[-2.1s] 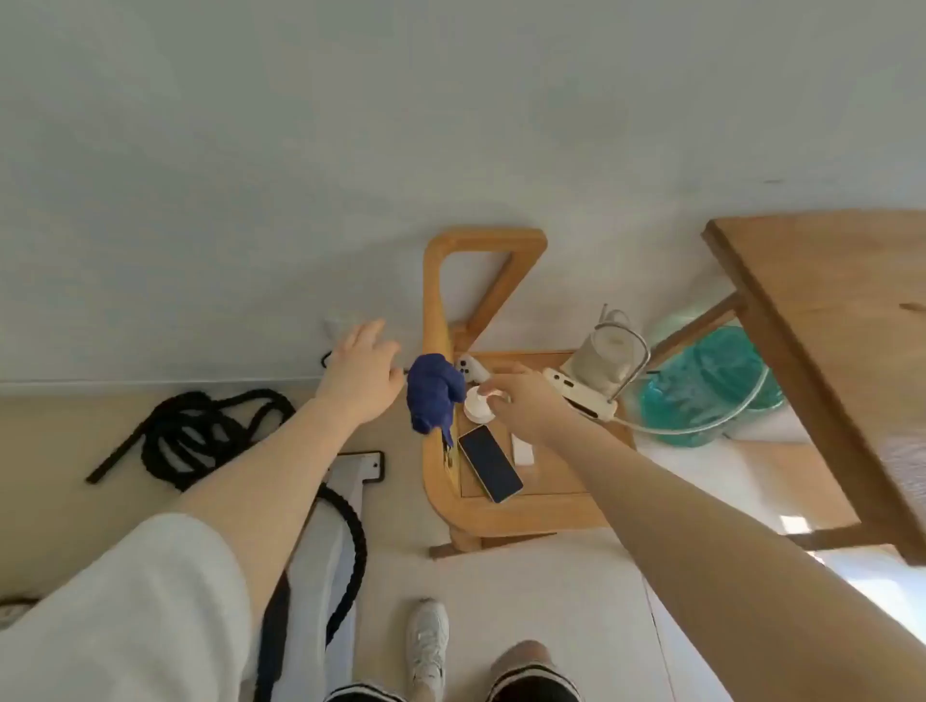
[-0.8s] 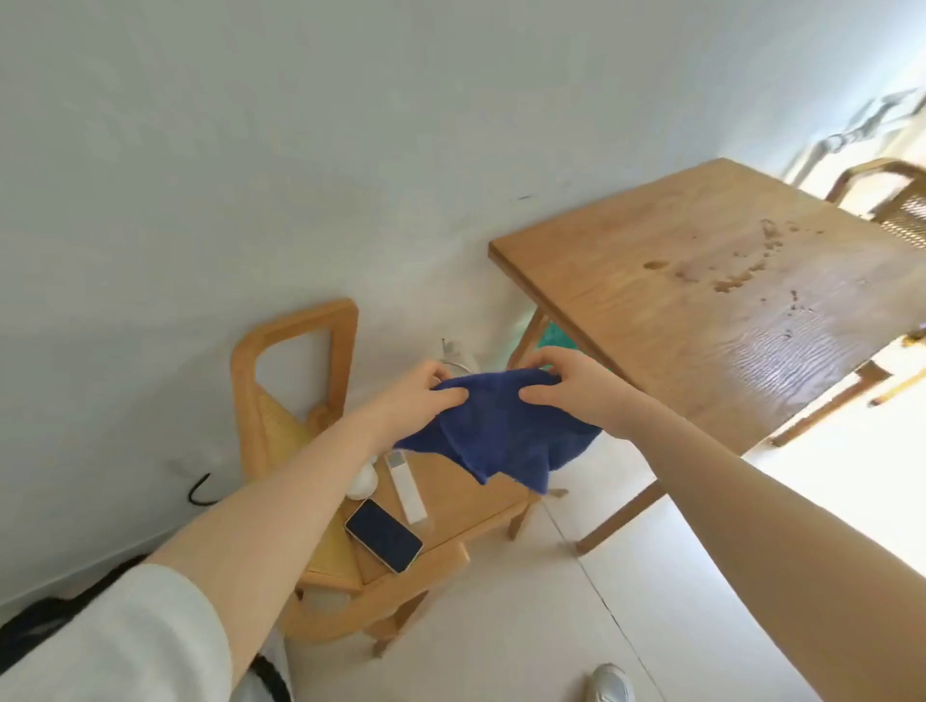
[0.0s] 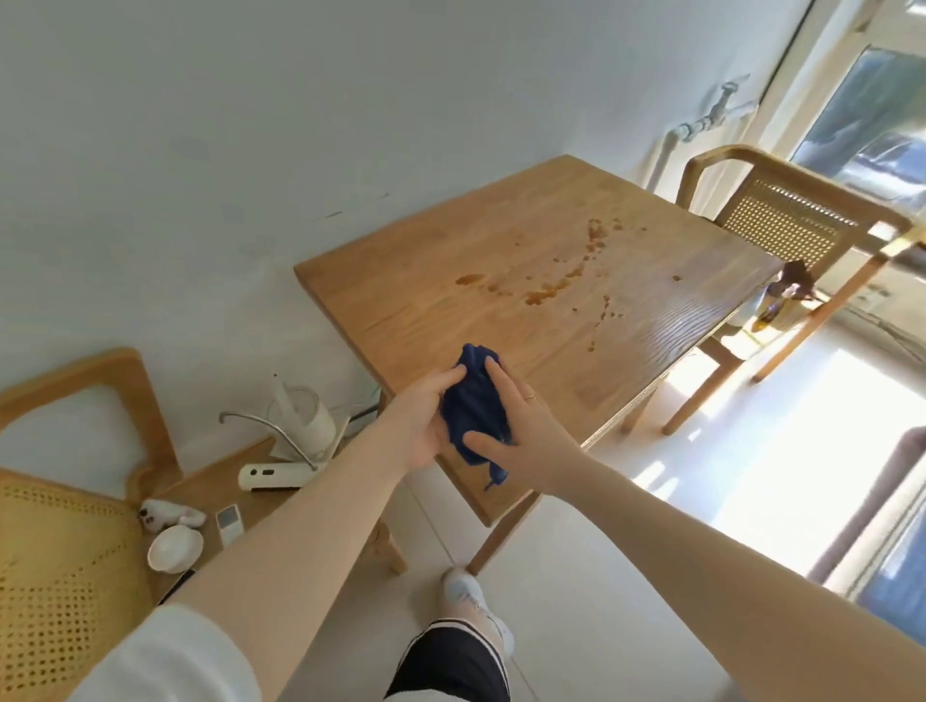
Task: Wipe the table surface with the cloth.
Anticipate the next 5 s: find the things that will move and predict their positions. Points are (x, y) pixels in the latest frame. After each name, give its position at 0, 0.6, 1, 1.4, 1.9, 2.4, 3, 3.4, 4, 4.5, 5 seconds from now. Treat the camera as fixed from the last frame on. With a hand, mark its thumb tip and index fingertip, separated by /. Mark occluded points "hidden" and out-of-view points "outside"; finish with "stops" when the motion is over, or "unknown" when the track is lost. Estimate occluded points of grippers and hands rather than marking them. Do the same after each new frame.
dark blue cloth: (475, 408) (404, 253) (372, 296) (343, 259) (350, 253) (380, 259) (406, 250) (434, 253) (451, 250) (446, 248) (444, 230)
left hand: (469, 368)/(484, 365) (371, 266)/(359, 257) (380, 323)/(327, 302) (393, 324)/(330, 302) (400, 322)/(329, 298) (402, 321)/(329, 298) (399, 321)/(354, 280) (457, 295)/(394, 277) (468, 308)/(397, 282) (469, 308)/(405, 274) (469, 308)/(409, 276)
right hand: (468, 430)/(485, 357) (412, 264)/(400, 217) (352, 320)/(330, 302) (320, 273)/(297, 268) (326, 267)/(305, 262) (357, 275)/(337, 269) (382, 267)/(363, 258) (421, 273)/(398, 272) (445, 266)/(418, 273) (431, 267)/(409, 263) (427, 244)/(404, 238)

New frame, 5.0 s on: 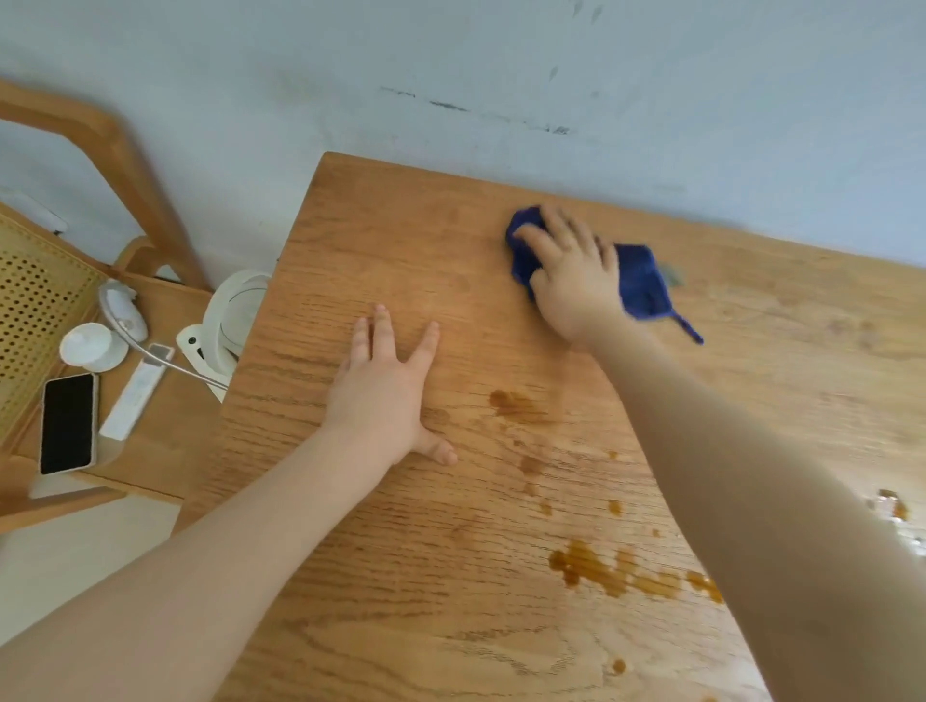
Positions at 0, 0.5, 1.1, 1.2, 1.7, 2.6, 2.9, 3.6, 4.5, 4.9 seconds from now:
dark blue cloth: (590, 268) (630, 244) (651, 237) (660, 263) (700, 244) (716, 364) (732, 297) (764, 307) (816, 333) (822, 335)
left hand: (462, 456)/(438, 311) (463, 455)/(436, 309) (573, 426)/(519, 302) (610, 439)/(533, 308) (636, 439)/(569, 308) (640, 435)/(572, 307) (635, 438)/(568, 311) (636, 436)/(569, 309) (742, 453)/(679, 324) (738, 460)/(676, 328)
right hand: (539, 269)/(517, 228) (585, 243)/(555, 201) (601, 236)/(581, 197) (605, 274)/(580, 231) (636, 242)/(623, 209) (656, 387)/(630, 350) (669, 279)/(667, 243) (693, 313)/(684, 265) (761, 354)/(715, 321) (769, 364)/(715, 322)

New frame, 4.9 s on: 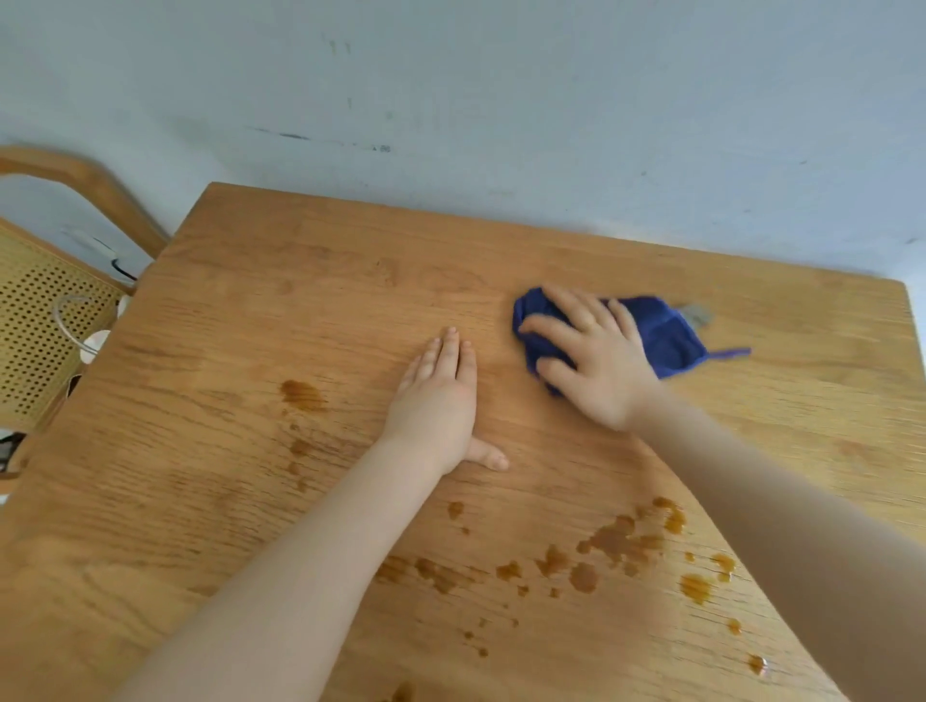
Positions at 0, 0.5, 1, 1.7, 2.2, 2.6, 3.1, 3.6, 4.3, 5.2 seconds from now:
dark blue cloth: (608, 334) (674, 296) (684, 309) (703, 314) (754, 289) (760, 325) (793, 373) (855, 378) (889, 364) (857, 484)
left hand: (513, 459)/(467, 328) (514, 459)/(469, 329) (516, 456)/(506, 332) (510, 456)/(510, 329) (637, 452)/(595, 335) (633, 453)/(593, 335) (636, 452)/(602, 341) (775, 504)/(723, 383) (760, 540)/(717, 391) (757, 520)/(713, 391)
right hand: (537, 362)/(519, 323) (599, 281)/(597, 254) (608, 288)/(617, 250) (625, 306)/(630, 263) (678, 286)/(676, 244) (691, 339)/(665, 298) (731, 390)/(694, 349) (795, 386)/(754, 344) (828, 364)/(805, 320) (784, 504)/(747, 453)

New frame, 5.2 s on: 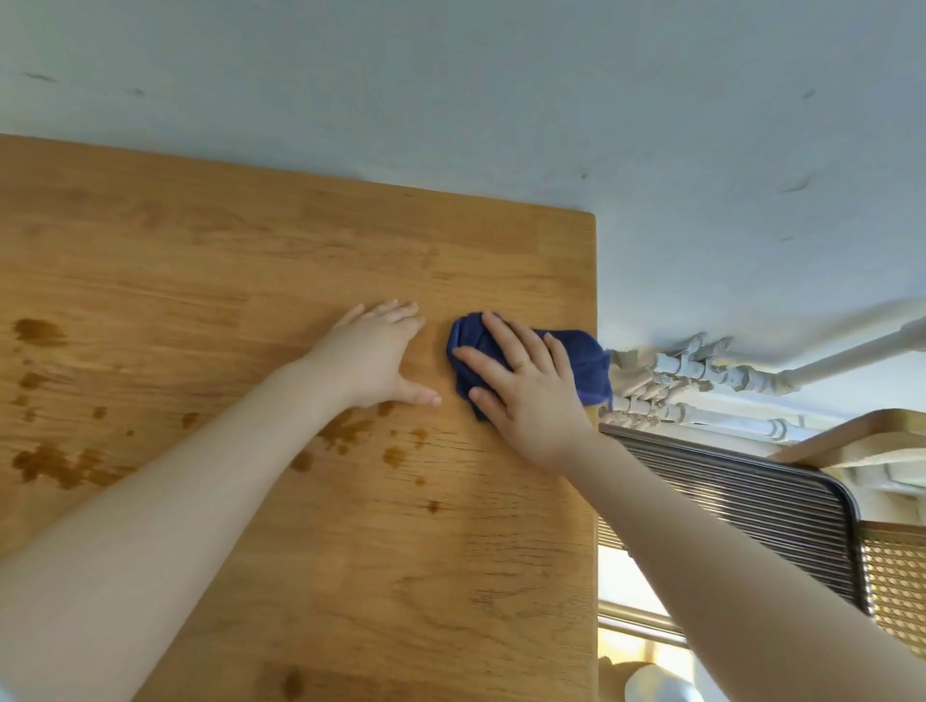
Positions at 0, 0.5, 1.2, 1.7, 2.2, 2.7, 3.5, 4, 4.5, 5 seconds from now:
dark blue cloth: (530, 363) (507, 342) (470, 365) (432, 393) (402, 409) (434, 311) (371, 349) (303, 367) (311, 324) (289, 274)
left hand: (448, 397)/(431, 302) (355, 396)/(373, 306) (367, 406)/(355, 299) (328, 423)/(326, 312) (294, 461)/(292, 319) (293, 463)/(282, 314) (293, 460)/(263, 301) (167, 447)/(143, 335) (143, 446)/(126, 306) (143, 435)/(143, 306)
right hand: (474, 384)/(460, 351) (444, 361)/(423, 331) (408, 393)/(390, 363) (368, 421)/(352, 387) (337, 429)/(328, 397) (370, 297)/(372, 268) (302, 371)/(305, 343) (215, 398)/(224, 344) (246, 337)/(242, 292) (221, 276)/(229, 234)

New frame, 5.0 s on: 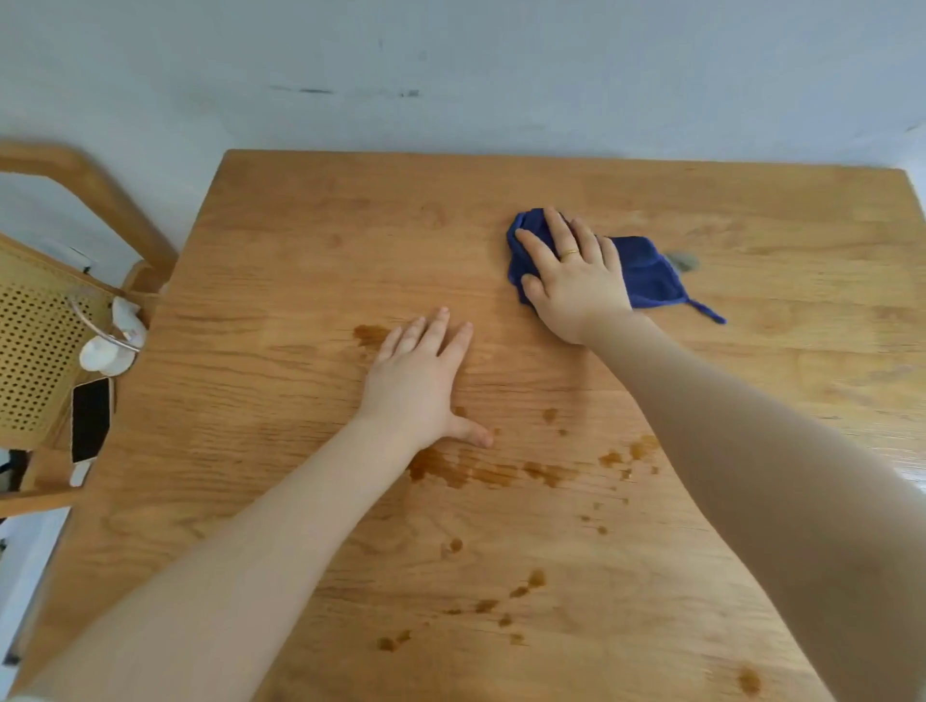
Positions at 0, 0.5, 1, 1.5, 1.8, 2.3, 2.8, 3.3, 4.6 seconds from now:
dark blue cloth: (596, 265) (580, 272) (579, 270) (515, 304) (484, 317) (456, 292) (426, 286) (403, 262) (263, 298)
left hand: (497, 434)/(469, 307) (498, 435)/(456, 303) (492, 406)/(446, 299) (373, 416)/(351, 304) (340, 415)/(320, 300) (342, 417)/(293, 296) (290, 417)/(251, 285) (292, 417)/(246, 291) (181, 402)/(158, 302)
right hand: (525, 272)/(522, 229) (512, 271)/(511, 233) (515, 275)/(508, 236) (460, 331)/(443, 301) (417, 337)/(408, 293) (389, 304)/(390, 259) (360, 295)/(363, 250) (339, 276)/(341, 238) (188, 318)/(199, 276)

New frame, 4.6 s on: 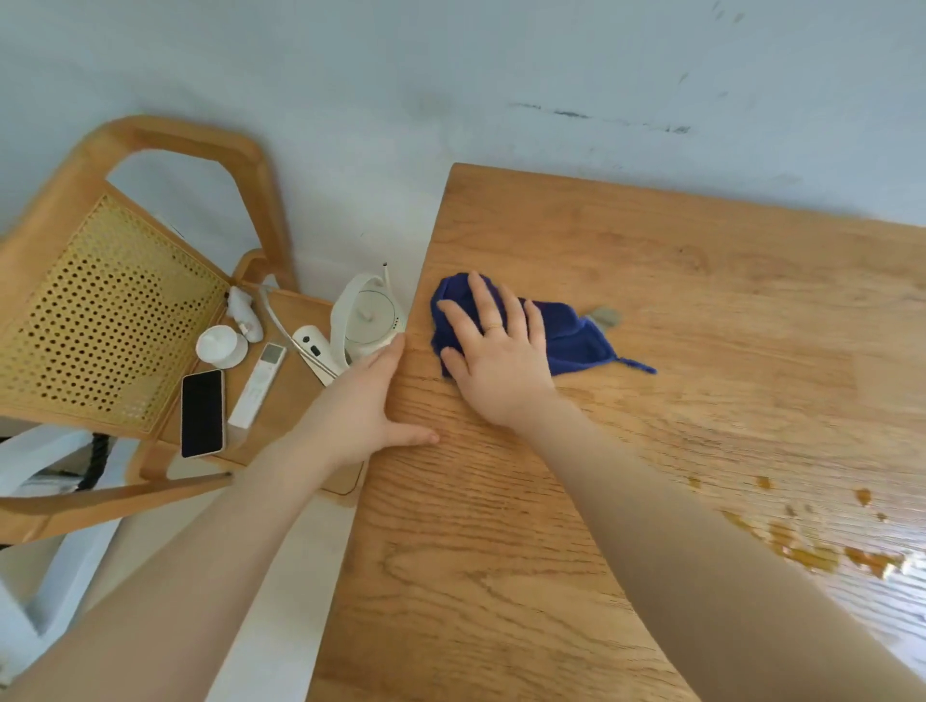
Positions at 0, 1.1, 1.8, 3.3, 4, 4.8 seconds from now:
dark blue cloth: (521, 329) (504, 351) (534, 360) (661, 369) (769, 457) (579, 418)
left hand: (447, 436)/(409, 320) (422, 432)/(404, 322) (421, 427)/(415, 311) (556, 474)/(509, 342) (654, 532)/(612, 385) (502, 526)/(435, 391)
right hand: (444, 342)/(445, 296) (435, 364)/(432, 329) (465, 375)/(461, 342) (585, 383)/(576, 335) (701, 484)/(666, 427) (508, 430)/(486, 381)

